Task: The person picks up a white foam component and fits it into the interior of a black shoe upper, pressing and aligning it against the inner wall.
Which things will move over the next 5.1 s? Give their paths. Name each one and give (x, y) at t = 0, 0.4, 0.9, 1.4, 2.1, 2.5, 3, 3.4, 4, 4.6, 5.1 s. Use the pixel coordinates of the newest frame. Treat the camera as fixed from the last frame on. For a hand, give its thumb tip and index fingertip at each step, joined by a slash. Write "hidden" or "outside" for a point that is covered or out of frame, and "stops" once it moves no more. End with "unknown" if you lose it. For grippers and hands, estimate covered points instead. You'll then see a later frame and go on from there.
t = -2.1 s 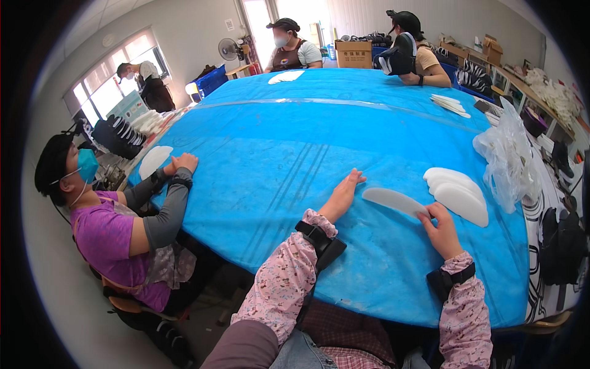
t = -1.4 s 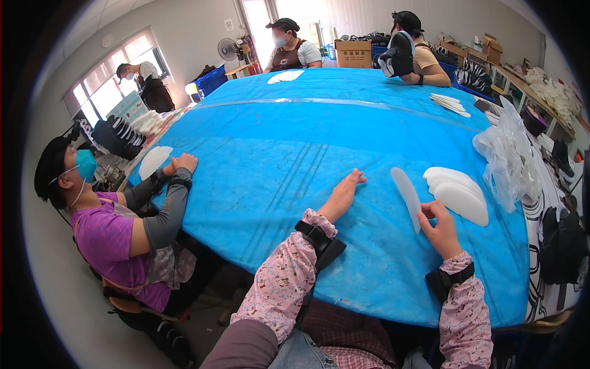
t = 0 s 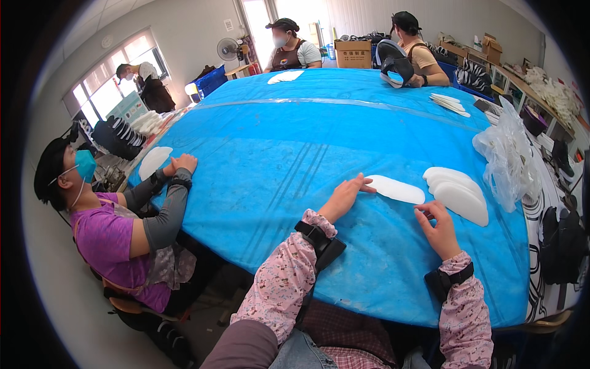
white curved foam piece: (395, 189) (400, 188) (401, 189) (395, 200) (395, 193) (395, 194) (395, 195) (395, 195) (399, 196) (389, 170) (520, 33)
left hand: (361, 173)/(371, 178) (366, 181)/(374, 185) stops
right hand: (419, 212)/(419, 209) (432, 201)/(430, 193) (427, 209)/(430, 196) (415, 218)/(416, 211) (418, 213)/(420, 214) (417, 215)/(418, 215) (417, 216)/(418, 215) (416, 216)/(417, 215) (416, 220)/(418, 215) (427, 180)/(424, 178) (464, 66)/(446, 59)

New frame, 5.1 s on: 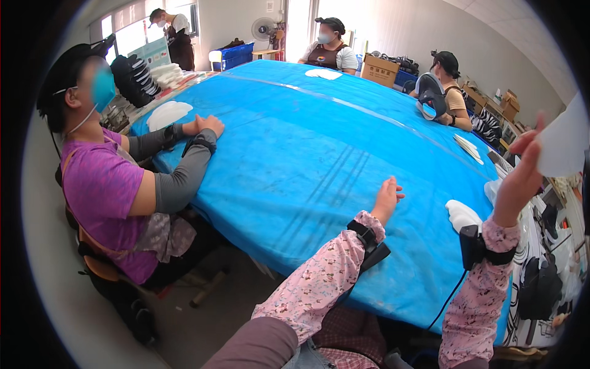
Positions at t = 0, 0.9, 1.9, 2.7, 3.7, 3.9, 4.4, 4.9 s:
white curved foam piece: (565, 140) (394, 198) (410, 210) (393, 236) (393, 236) (393, 236) (395, 231) (416, 222)
left hand: (392, 174)/(396, 178) (392, 175)/(395, 177) (401, 187)/(410, 190) (228, 108)/(234, 95) (369, 183)/(387, 180) (375, 173)/(383, 171) (378, 178)/(381, 173) (404, 191)/(407, 197)
right hand: (525, 142)/(514, 131) (509, 200)/(477, 210) (432, 222)/(419, 221) (417, 235)/(414, 225) (437, 220)/(422, 224) (415, 233)/(412, 229) (395, 249)/(409, 228) (424, 231)/(427, 231)

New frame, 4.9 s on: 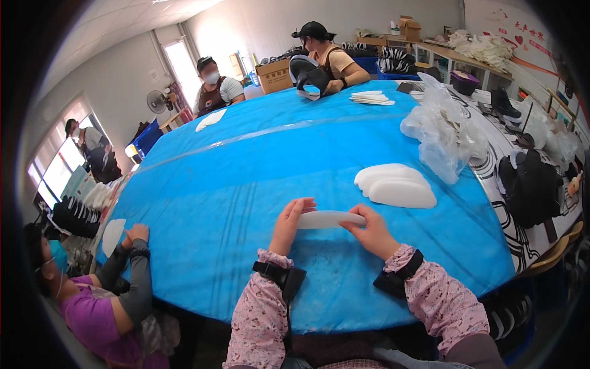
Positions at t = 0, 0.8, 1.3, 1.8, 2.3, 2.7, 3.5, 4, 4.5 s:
left hand: (298, 198)/(310, 198) (299, 199)/(305, 193) (295, 197)/(302, 192) (300, 200)/(306, 194) (304, 199)/(311, 194) (309, 200)/(315, 196) (310, 201)/(317, 195) (307, 200)/(317, 197) (312, 205)/(318, 199)

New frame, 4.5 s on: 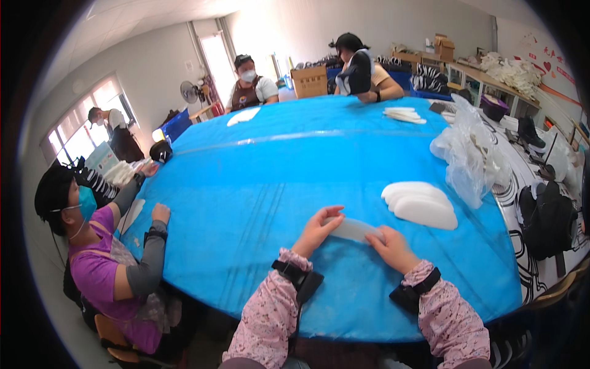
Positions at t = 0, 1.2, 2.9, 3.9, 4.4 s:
left hand: (335, 212)/(341, 208) (334, 212)/(342, 204) (333, 208)/(342, 205) (328, 205)/(334, 198) (325, 201)/(331, 203)

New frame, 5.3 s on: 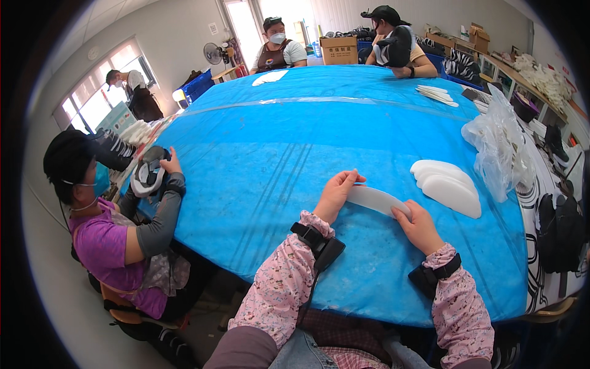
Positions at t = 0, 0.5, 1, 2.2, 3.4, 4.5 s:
left hand: (353, 167)/(362, 177) (349, 166)/(356, 178) (354, 167)/(361, 178) (365, 172)/(368, 172) stops

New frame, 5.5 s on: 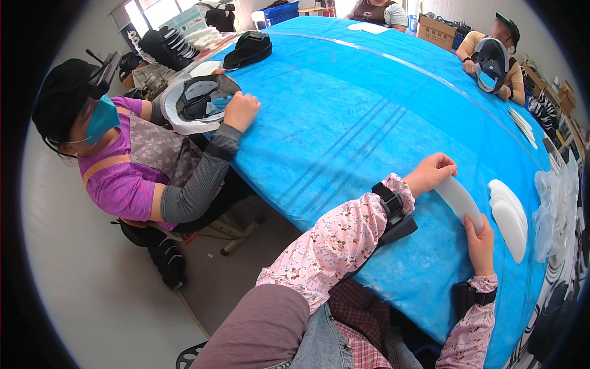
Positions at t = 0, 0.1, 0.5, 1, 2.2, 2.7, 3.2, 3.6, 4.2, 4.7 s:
white curved foam piece: (459, 200) (459, 201) (459, 201) (458, 203) hidden (469, 238) (469, 238) (469, 238) (459, 204) (459, 200)
black shoe upper with grey lining: (200, 102) (200, 102) (200, 102) (200, 102) (365, 145) (354, 187) (347, 189) (347, 192) (301, 68) (297, 77)
right hand: (468, 215)/(468, 220) (467, 215)/(468, 220) (469, 215)/(468, 221) (475, 213)/(477, 207) (423, 254)/(468, 200) (380, 274)/(390, 239) (367, 287)/(371, 257) (371, 301)/(386, 268) (450, 230)/(468, 209) (464, 225)/(475, 207)

